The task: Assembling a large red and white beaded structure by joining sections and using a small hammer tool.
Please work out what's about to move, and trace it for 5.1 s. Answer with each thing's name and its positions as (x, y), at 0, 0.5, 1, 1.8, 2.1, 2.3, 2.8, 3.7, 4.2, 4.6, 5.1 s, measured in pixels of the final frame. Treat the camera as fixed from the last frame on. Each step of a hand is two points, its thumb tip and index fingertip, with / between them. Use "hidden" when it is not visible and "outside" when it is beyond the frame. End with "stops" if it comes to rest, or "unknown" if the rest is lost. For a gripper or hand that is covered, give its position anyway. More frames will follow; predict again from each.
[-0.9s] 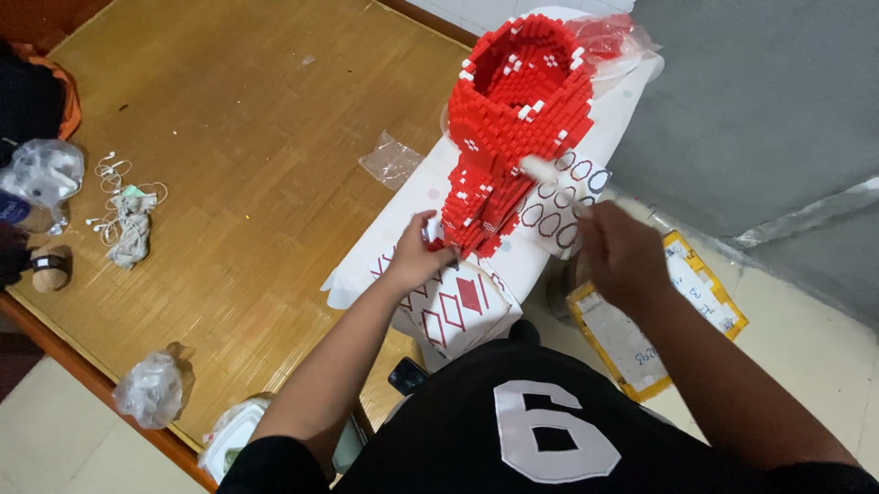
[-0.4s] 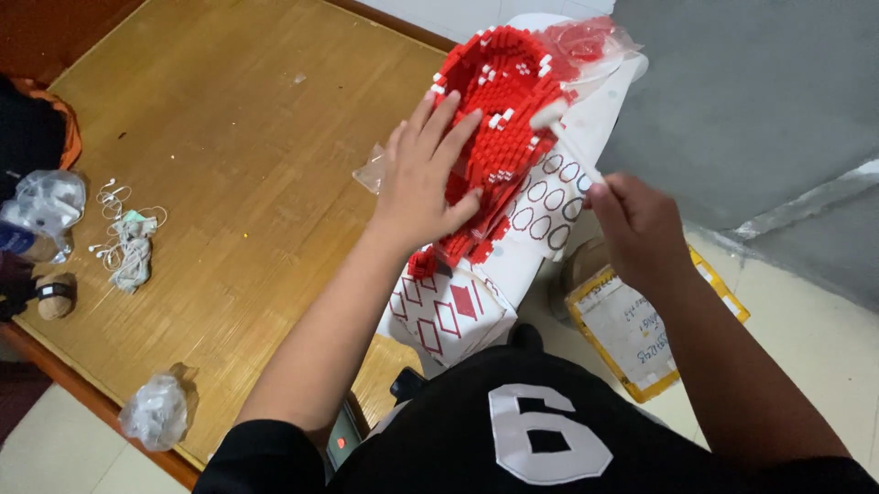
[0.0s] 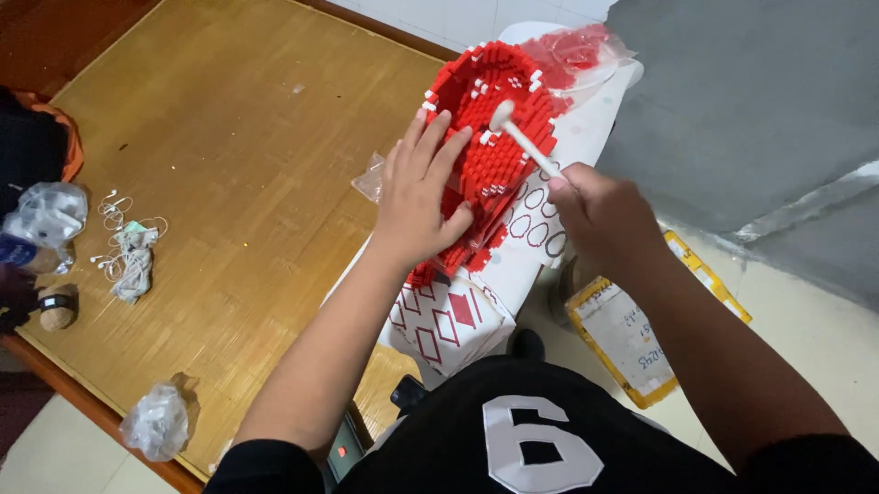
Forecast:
large red and white block structure: (483, 154) (481, 155) (482, 154) (489, 143) (496, 145) (496, 144) (499, 144) (508, 140) (507, 142) (483, 151) (490, 146)
small white hammer: (525, 141) (605, 77) (556, 124) (577, 78) (577, 91) (582, 72) (624, 18) (580, 77) (559, 79) (594, 51) (556, 34)
left hand: (463, 209)/(469, 131) (456, 208)/(467, 133) (454, 207)/(465, 132) (504, 113)/(453, 50) (519, 119)/(447, 61) (516, 120)/(446, 63) (513, 121)/(447, 62) (522, 109)/(450, 58) (514, 106)/(445, 62) (410, 91)/(403, 88) (424, 132)/(423, 138)
right hand: (570, 167)/(566, 198) (616, 152)/(603, 178) (587, 162)/(590, 183) (614, 123)/(617, 152) (615, 119)/(626, 142) (623, 109)/(623, 131) (656, 70)/(639, 98) (612, 115)/(600, 138) (608, 98)/(594, 116) (600, 99)/(583, 123) (568, 67)/(566, 95)

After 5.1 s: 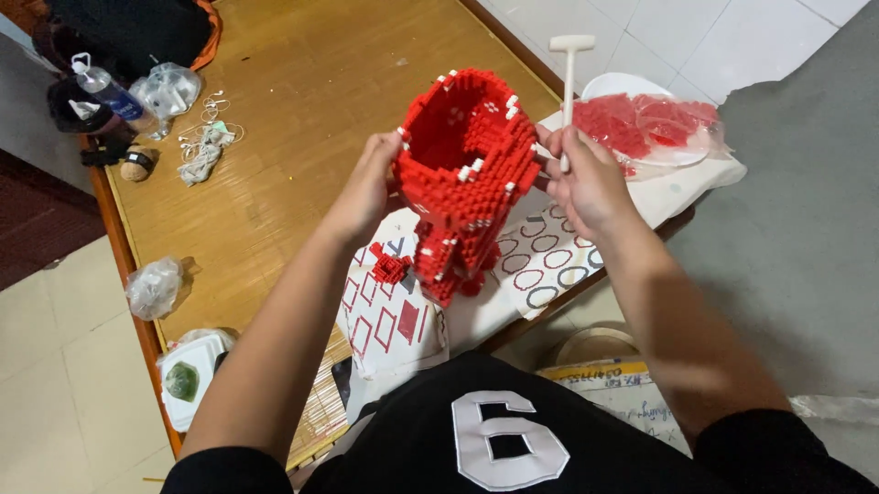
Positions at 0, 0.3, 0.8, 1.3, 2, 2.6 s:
large red and white block structure: (464, 176) (467, 174) (460, 174) (458, 192) (447, 180) (463, 181)
small white hammer: (569, 91) (559, 80) (638, 108) (511, 238) (573, 230) hidden
left hand: (396, 135)/(409, 142) (408, 147)/(408, 150) (394, 100)/(404, 89) (478, 109)/(509, 80) (433, 38)/(486, 20) (432, 87)/(469, 72)
right hand: (571, 129)/(558, 156) (575, 114)/(560, 140) (602, 166)/(577, 183) (510, 283)/(498, 301) (525, 296)/(509, 305) (506, 293)/(485, 308)

